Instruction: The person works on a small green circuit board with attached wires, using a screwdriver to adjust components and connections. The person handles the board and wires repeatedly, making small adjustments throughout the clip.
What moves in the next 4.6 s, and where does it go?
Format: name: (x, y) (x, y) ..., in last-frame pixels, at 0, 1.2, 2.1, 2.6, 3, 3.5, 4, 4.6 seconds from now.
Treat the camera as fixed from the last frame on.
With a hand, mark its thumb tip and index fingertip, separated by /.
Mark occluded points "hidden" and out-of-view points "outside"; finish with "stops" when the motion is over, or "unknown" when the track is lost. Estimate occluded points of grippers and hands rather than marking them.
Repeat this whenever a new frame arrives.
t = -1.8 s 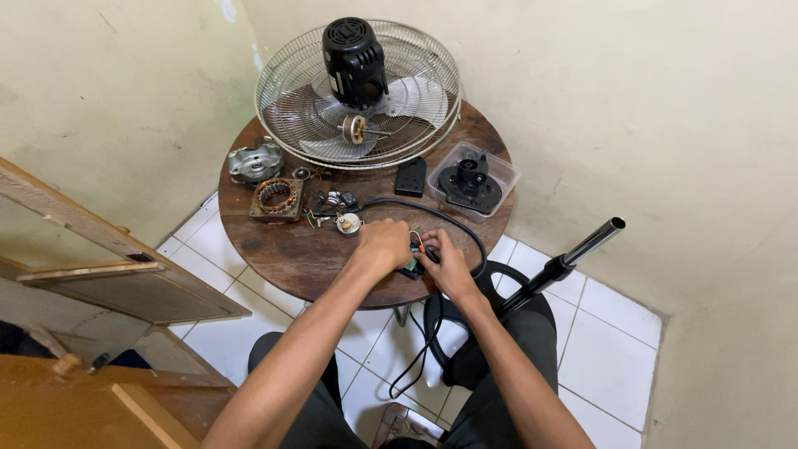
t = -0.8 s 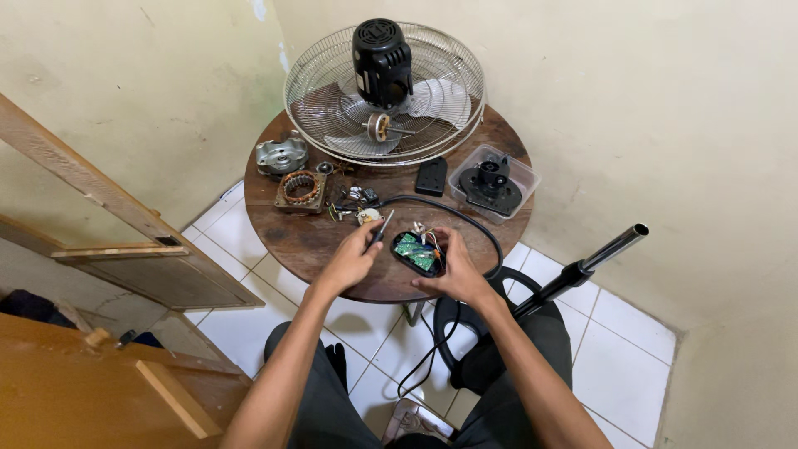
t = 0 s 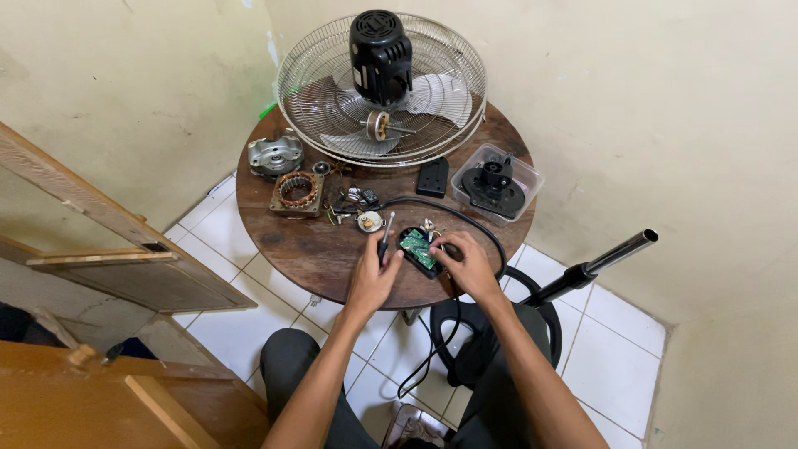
black-handled screwdriver: (384, 241) (394, 243) (391, 226) (398, 226) hidden hidden hidden hidden
left hand: (399, 254)/(389, 233) (397, 253)/(397, 236) (383, 236)/(390, 221) (387, 234)/(391, 227) (389, 236)/(390, 227) (392, 235)/(390, 226) (416, 221)/(416, 211) (396, 214)/(395, 209)
right hand: (433, 253)/(437, 247) (416, 238)/(420, 232) (421, 235)/(418, 227) (424, 234)/(419, 229) (426, 234)/(421, 232) (425, 236)/(417, 229) (421, 234)/(425, 222) (459, 249)/(452, 232)

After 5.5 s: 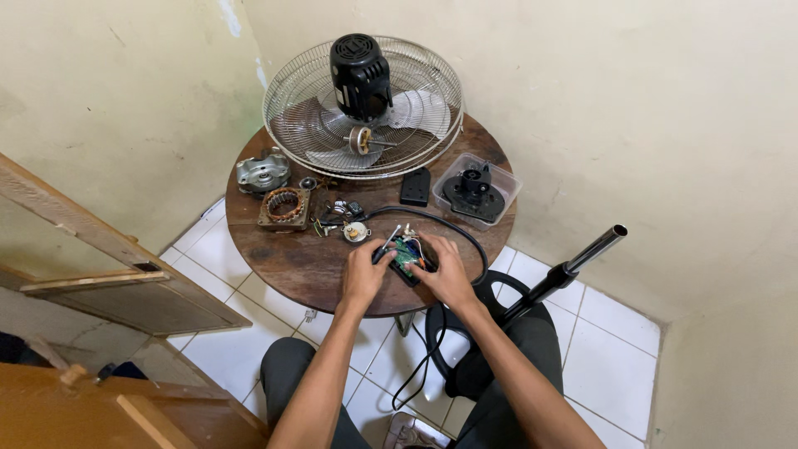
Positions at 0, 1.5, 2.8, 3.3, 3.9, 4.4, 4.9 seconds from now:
black-handled screwdriver: (384, 247) (323, 210) (320, 208) (321, 209) (321, 210) (375, 251) (379, 260)
small white plastic clamp: hidden hidden hidden hidden (342, 192) (399, 247) (404, 268)
left hand: (395, 252)/(392, 244) (324, 217)/(321, 200) (323, 215)/(319, 202) (322, 216)/(318, 204) (322, 215)/(319, 204) (392, 257)/(386, 241) (395, 271)/(395, 258)
right hand: (408, 267)/(421, 232) (347, 205)/(348, 201) (342, 208)/(354, 200) (347, 206)/(355, 204) (351, 196)/(354, 196) (405, 251)/(406, 249) (413, 271)/(414, 268)

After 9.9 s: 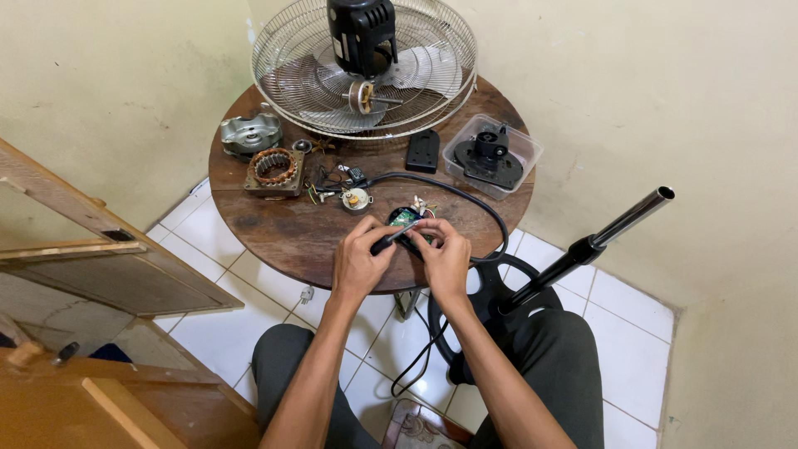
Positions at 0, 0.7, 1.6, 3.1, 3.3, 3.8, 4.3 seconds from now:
left hand: (393, 243)/(400, 225) (395, 242)/(397, 228) (390, 243)/(390, 226) (375, 248)/(379, 236) stops

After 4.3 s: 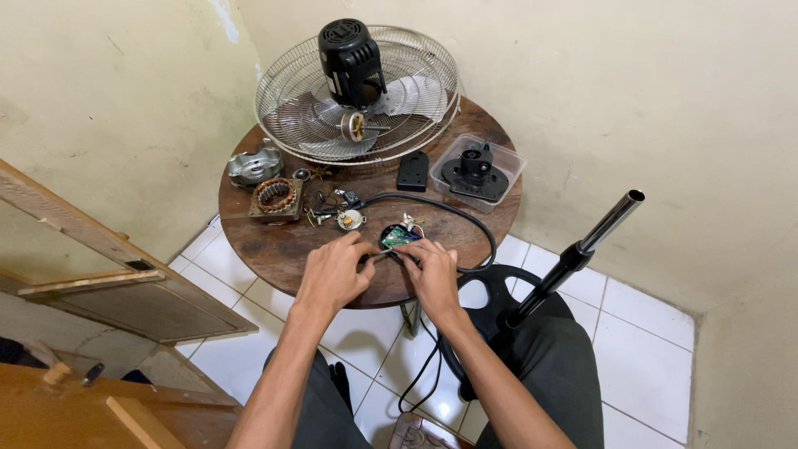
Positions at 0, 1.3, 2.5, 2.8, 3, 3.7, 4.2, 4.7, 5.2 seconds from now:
black-handled screwdriver: (369, 257) (374, 252) (382, 207) stops
left hand: (370, 263)/(373, 251) (376, 266)/(381, 249) (393, 213)/(386, 191) (396, 202)/(392, 193) (394, 215)/(393, 194) (390, 213)/(391, 191) (383, 211)/(381, 188) (383, 211)/(388, 190) (382, 210)/(390, 185)
right hand: (401, 256)/(396, 249) (403, 257)/(397, 250) (394, 270)/(402, 249) (391, 264)/(400, 245) (383, 263)/(397, 243) (389, 260)/(395, 247) stops

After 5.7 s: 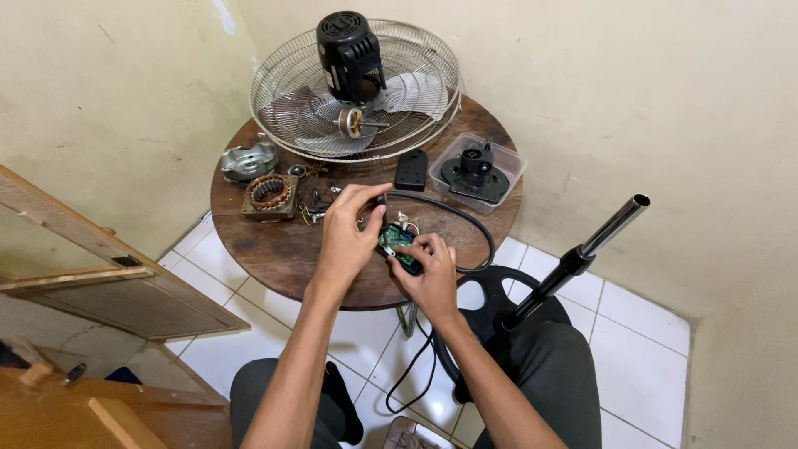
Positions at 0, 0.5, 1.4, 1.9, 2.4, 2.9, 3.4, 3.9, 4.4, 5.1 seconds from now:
black-handled screwdriver: (382, 208) (382, 208) (379, 216) (377, 215) (381, 219) (376, 218) (373, 216) stops
left hand: (386, 207)/(390, 182) (392, 214)/(389, 189) (388, 216)/(393, 195) (388, 216)/(389, 194) (387, 220)/(400, 206) (385, 225)/(384, 202) (383, 216)/(383, 201) (378, 214)/(385, 196) (379, 214)/(383, 198) (378, 211)/(376, 192)

